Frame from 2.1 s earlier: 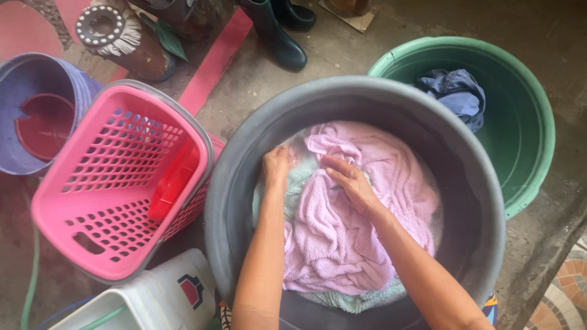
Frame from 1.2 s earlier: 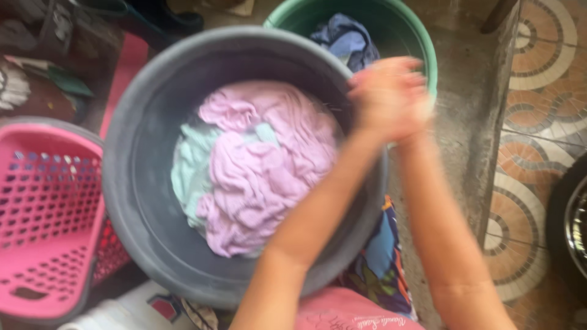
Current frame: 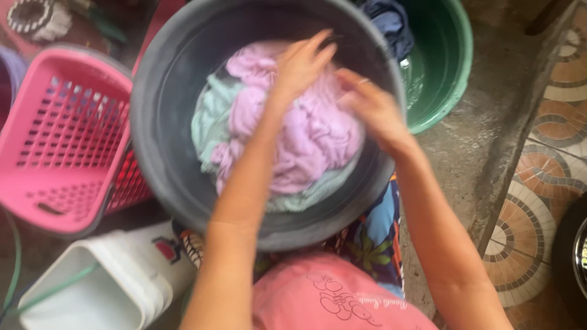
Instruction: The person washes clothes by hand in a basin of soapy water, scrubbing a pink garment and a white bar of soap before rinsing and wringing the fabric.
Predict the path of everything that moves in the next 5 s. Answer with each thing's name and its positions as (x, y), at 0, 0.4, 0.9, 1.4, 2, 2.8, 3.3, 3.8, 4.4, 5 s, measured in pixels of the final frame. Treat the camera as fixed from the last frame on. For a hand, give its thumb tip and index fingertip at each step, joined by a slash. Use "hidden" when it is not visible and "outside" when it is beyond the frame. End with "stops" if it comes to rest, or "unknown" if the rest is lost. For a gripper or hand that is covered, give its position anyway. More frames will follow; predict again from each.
pink towel: (289, 124) (282, 122) (259, 127) (281, 123) stops
left hand: (330, 51)/(326, 34) (240, 126)/(242, 128) (307, 149)/(318, 148) (387, 245)/(387, 247) (367, 92)/(376, 93) (529, 154)/(523, 127) (571, 166)/(556, 157) (573, 188)/(586, 170) (482, 184)/(515, 160) outside
right hand: (346, 103)/(345, 79) (311, 136)/(309, 110) (391, 166)/(397, 152) (407, 206)/(403, 200) (460, 107)/(436, 95) (536, 136)/(508, 112) (586, 185)/(561, 156) (551, 237)/(571, 219) (448, 235)/(466, 217) (444, 241)/(457, 217)

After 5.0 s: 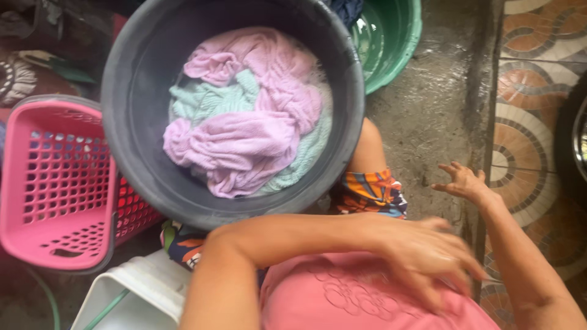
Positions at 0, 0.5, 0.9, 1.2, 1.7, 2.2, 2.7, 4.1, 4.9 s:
pink towel: (248, 119) (248, 119) (248, 119) (248, 119) (228, 111) (177, 140) (228, 120) (263, 125) (223, 130)
large dark gray basin: (233, 103) (233, 103) (233, 103) (233, 103) (233, 103) (233, 103) (233, 103) (233, 103) (200, 150)
left hand: (439, 314)/(459, 304) (353, 283)/(382, 276) (466, 309)/(488, 297) (279, 115)/(286, 105) (270, 118)/(277, 107) (173, 104)/(165, 94) (266, 82)/(255, 79) (248, 108)/(244, 98) (134, 175)/(112, 179)
right hand: (431, 188)/(439, 162) (420, 182)/(423, 158) (407, 171)/(410, 148) (417, 153)/(418, 130) (321, 95)/(318, 68) (246, 68)/(233, 76) (264, 100)/(276, 86) (270, 84)/(273, 56) (290, 88)/(282, 57)

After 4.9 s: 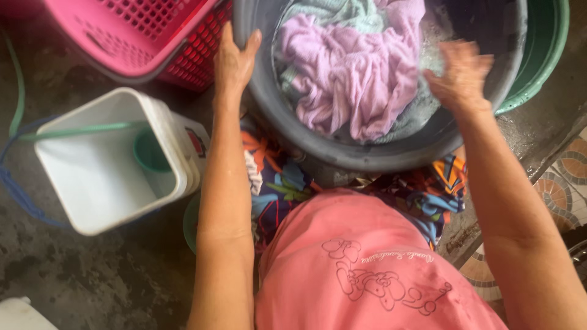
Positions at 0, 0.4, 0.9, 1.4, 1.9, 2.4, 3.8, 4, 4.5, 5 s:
pink towel: (353, 69) (353, 69) (353, 69) (353, 69) (359, 74) (361, 69) (383, 32) (376, 28) (338, 76) (357, 82)
large dark gray basin: (381, 50) (381, 33) (368, 45) (390, 42) stops
right hand: (425, 74)/(442, 45) (486, 66)/(527, 26) (486, 65)/(523, 30) (452, 41)/(475, 11) (425, 34)/outside (418, 2)/(392, 6) outside (517, 7)/(483, 17) (409, 54)/(391, 59) (432, 65)/(418, 71)

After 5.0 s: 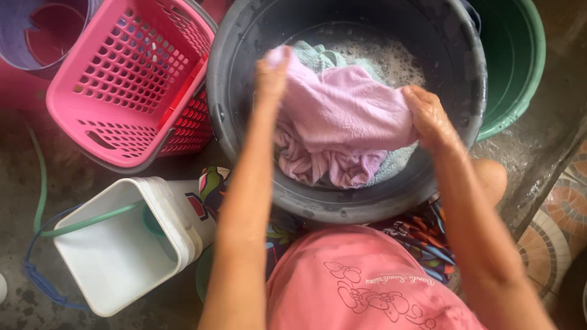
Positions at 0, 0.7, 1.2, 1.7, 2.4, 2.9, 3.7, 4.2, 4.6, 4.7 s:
pink towel: (338, 117) (321, 98) (337, 125) (345, 119) (325, 117) (342, 119) (330, 122) (333, 110) (324, 96) (337, 89)
left hand: (295, 60)/(282, 47) (267, 30)/(272, 31) (362, 49)/(358, 67) (335, 57)/(338, 48) (398, 83)/(379, 70) (349, 52)/(344, 50) (364, 72)/(363, 75) (311, 40)/(311, 21) unknown
right hand: (402, 90)/(392, 96) (355, 50)/(339, 56) (350, 65)/(339, 73) (339, 68)/(345, 52) (360, 51)/(348, 56) (346, 69)/(345, 74) (342, 63)/(343, 74) (340, 70)/(336, 34) (388, 92)/(385, 97) (404, 80)/(401, 84)

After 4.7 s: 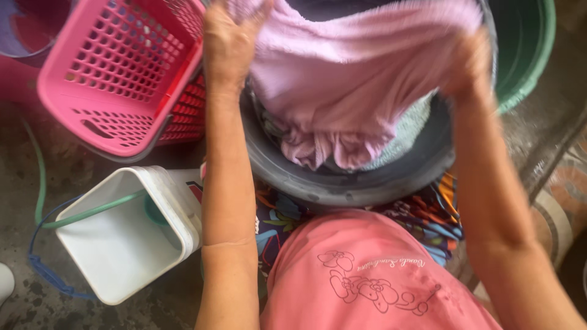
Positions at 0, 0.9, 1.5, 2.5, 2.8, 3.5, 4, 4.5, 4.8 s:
pink towel: (344, 78) (338, 97) (344, 108) (361, 103) (345, 104) stops
right hand: (414, 69)/(411, 73) (341, 76)/(345, 44) (346, 54)/(341, 57) (342, 54)/(339, 55) (352, 47)/(348, 48) (197, 180)/(172, 163) (188, 260)/(177, 259) (192, 252)/(178, 253) (196, 245)/(182, 247)

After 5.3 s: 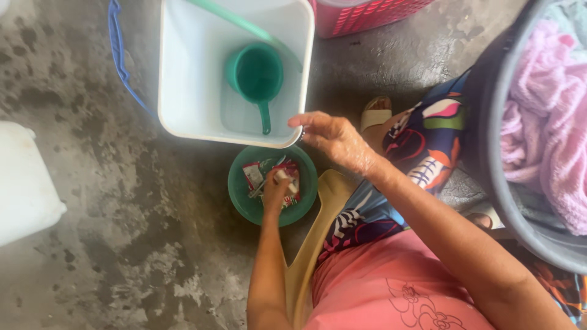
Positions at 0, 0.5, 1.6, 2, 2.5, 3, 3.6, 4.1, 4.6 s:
pink towel: (548, 124) (548, 124) (492, 137) (480, 140) (522, 165) (585, 157) outside (573, 181) (560, 113)
white bar of soap: (283, 179) (287, 184) outside (585, 166) (552, 139) (521, 114) (564, 107) outside outside
left hand: (288, 180)/(278, 168) (278, 171)/(286, 157) outside (576, 161)/(579, 150) (522, 70)/(508, 63) (510, 115)/(527, 106) (564, 120)/(571, 118) outside outside
right hand: (306, 140)/(293, 126) (409, 115)/(399, 96) (561, 141)/(547, 127) (554, 151)/(539, 137) (533, 142)/outside outside outside outside (530, 147)/(575, 111)

